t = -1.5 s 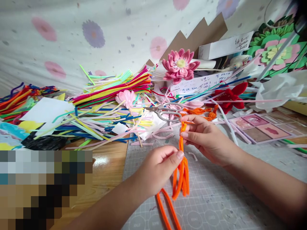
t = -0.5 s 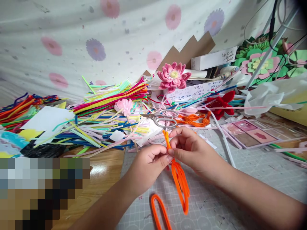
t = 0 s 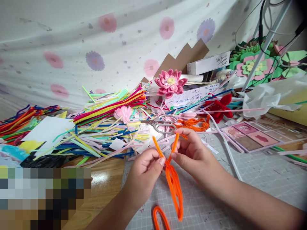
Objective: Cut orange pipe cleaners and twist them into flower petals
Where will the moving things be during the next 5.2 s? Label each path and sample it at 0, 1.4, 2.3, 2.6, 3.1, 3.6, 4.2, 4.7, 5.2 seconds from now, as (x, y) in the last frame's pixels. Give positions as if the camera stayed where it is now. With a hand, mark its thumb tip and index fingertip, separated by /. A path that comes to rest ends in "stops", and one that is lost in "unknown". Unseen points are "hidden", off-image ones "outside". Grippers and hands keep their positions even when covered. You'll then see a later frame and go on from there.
orange pipe cleaner bundle: (172, 178) (168, 159) (167, 157) (168, 155) (166, 157) (169, 165) (168, 165) (174, 180) (162, 164)
left hand: (164, 159)/(167, 164) (174, 162)/(175, 169) (164, 161)/(168, 175) (163, 160)/(167, 174) (163, 158)/(168, 172) (166, 158)/(172, 172) (170, 168)/(171, 180) (178, 189)/(188, 197) (164, 169)/(158, 153)
right hand: (171, 156)/(173, 136) (172, 153)/(172, 153) (178, 156)/(175, 153) (176, 158)/(171, 158) (169, 170)/(172, 184) (167, 173)/(173, 166) (174, 164)/(173, 160) (169, 182)/(175, 180) (165, 158)/(171, 160)

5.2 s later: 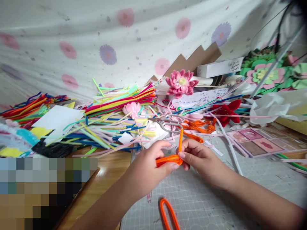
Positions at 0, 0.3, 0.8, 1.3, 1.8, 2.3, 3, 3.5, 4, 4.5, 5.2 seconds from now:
orange pipe cleaner bundle: (172, 160) (175, 146) (169, 152) (167, 147) (179, 164) (177, 171) (176, 157) (175, 160) (176, 154) (173, 157) (173, 169)
left hand: (174, 164)/(167, 150) (180, 173)/(175, 152) (177, 166)/(179, 159) (169, 155)/(172, 163) (178, 173)/(177, 186) (174, 178)/(169, 187) (176, 161)/(176, 149) (174, 164)/(177, 158) (167, 150)/(166, 150) (170, 150)/(167, 147) (175, 159)/(173, 164)
right hand: (176, 154)/(180, 157) (186, 142)/(188, 145) (181, 150)/(184, 154) (170, 162)/(172, 168) (178, 180)/(171, 162) (175, 179)/(169, 168) (177, 157)/(180, 157) (175, 161)/(179, 161) (173, 160)/(173, 159) (173, 157)/(178, 172) (173, 163)/(178, 162)

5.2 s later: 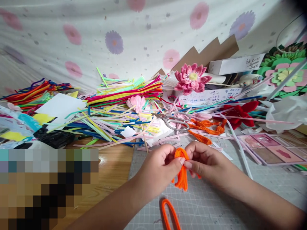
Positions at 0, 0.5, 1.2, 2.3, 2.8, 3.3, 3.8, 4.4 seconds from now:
orange pipe cleaner bundle: (182, 169) (183, 167) (182, 164) (183, 166) (183, 166) (179, 164) (178, 163) (183, 167)
left hand: (184, 158)/(181, 164) (186, 156)/(184, 161) (183, 169)/(183, 162) (186, 166)/(183, 163) (188, 165)/(183, 163) (185, 161)/(180, 158) (183, 158)/(177, 157) (178, 151)/(174, 165)
right hand: (182, 163)/(187, 162) (179, 165)/(182, 162) (182, 169)/(186, 171) (182, 175)/(183, 172) (184, 176)/(184, 171) (186, 180)/(182, 166) (180, 171)/(181, 165) (185, 158)/(188, 158)

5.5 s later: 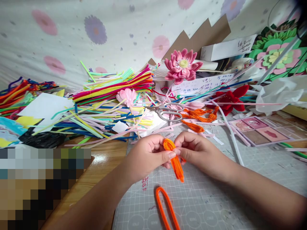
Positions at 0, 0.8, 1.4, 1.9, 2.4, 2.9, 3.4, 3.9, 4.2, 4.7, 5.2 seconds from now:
orange pipe cleaner bundle: (175, 160) (174, 152) (175, 152) (176, 154) (175, 159) (174, 157) (172, 153) (173, 147) (171, 150) (165, 144) (165, 144)
left hand: (179, 154)/(173, 155) (173, 147)/(173, 146) (171, 146)/(168, 143) (175, 154)/(170, 148) (176, 158)/(170, 153) (170, 148)/(170, 151) (167, 141)/(169, 138) (172, 144)/(170, 144) (175, 149)/(173, 145) (164, 144)/(162, 147) (165, 141)/(164, 145)
right hand: (172, 150)/(177, 152) (177, 154)/(180, 151) (178, 149)/(179, 151) (176, 153)/(176, 151) (175, 152)/(176, 153) (174, 149)/(173, 155) (173, 153)/(177, 154) (176, 145)/(179, 146) (172, 150)/(177, 151) (174, 153)/(178, 162) (178, 147)/(179, 155)

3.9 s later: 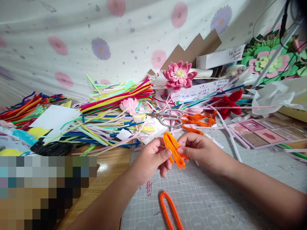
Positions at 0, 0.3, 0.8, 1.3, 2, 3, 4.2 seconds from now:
orange pipe cleaner bundle: (174, 151) (173, 154) (166, 148) (167, 148) (168, 153) (168, 156) (164, 153)
left hand: (173, 148)/(172, 148) (176, 152)/(174, 149) (166, 148)/(164, 151) (167, 146)/(165, 149) (168, 150)/(166, 153) (172, 151)/(166, 155) (158, 135)/(162, 153)
right hand: (176, 149)/(180, 150) (174, 154)/(178, 155) (176, 156)/(180, 165) (179, 150)/(181, 158) (178, 157)/(184, 167) (180, 158)/(181, 166) (177, 161)/(175, 168)

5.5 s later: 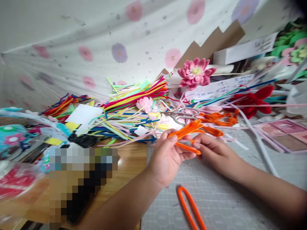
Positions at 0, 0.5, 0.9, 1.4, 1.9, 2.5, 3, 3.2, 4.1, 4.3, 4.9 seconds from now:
orange pipe cleaner bundle: (186, 134) (187, 143) (185, 145) (186, 144) (182, 145) (190, 147) (192, 148) (192, 147) (189, 146) (188, 143) (185, 143)
left hand: (177, 137)/(177, 133) (192, 147)/(178, 138) (188, 149)/(178, 143) (192, 149)/(190, 137) (189, 149)/(188, 144) (188, 148)/(190, 144) (186, 149)/(190, 148) (188, 149)/(191, 149) (188, 144)/(186, 143) (183, 141)/(186, 142) (193, 144)/(196, 146)
right hand: (191, 145)/(193, 154) (188, 149)/(194, 160) (188, 154)/(195, 163) (188, 155)/(195, 165) (190, 158)/(189, 127) (197, 166)/(184, 141) (197, 154)/(183, 149) (209, 141)/(186, 148) (199, 154)/(195, 160) (197, 149)/(193, 154) (194, 152)/(190, 147)

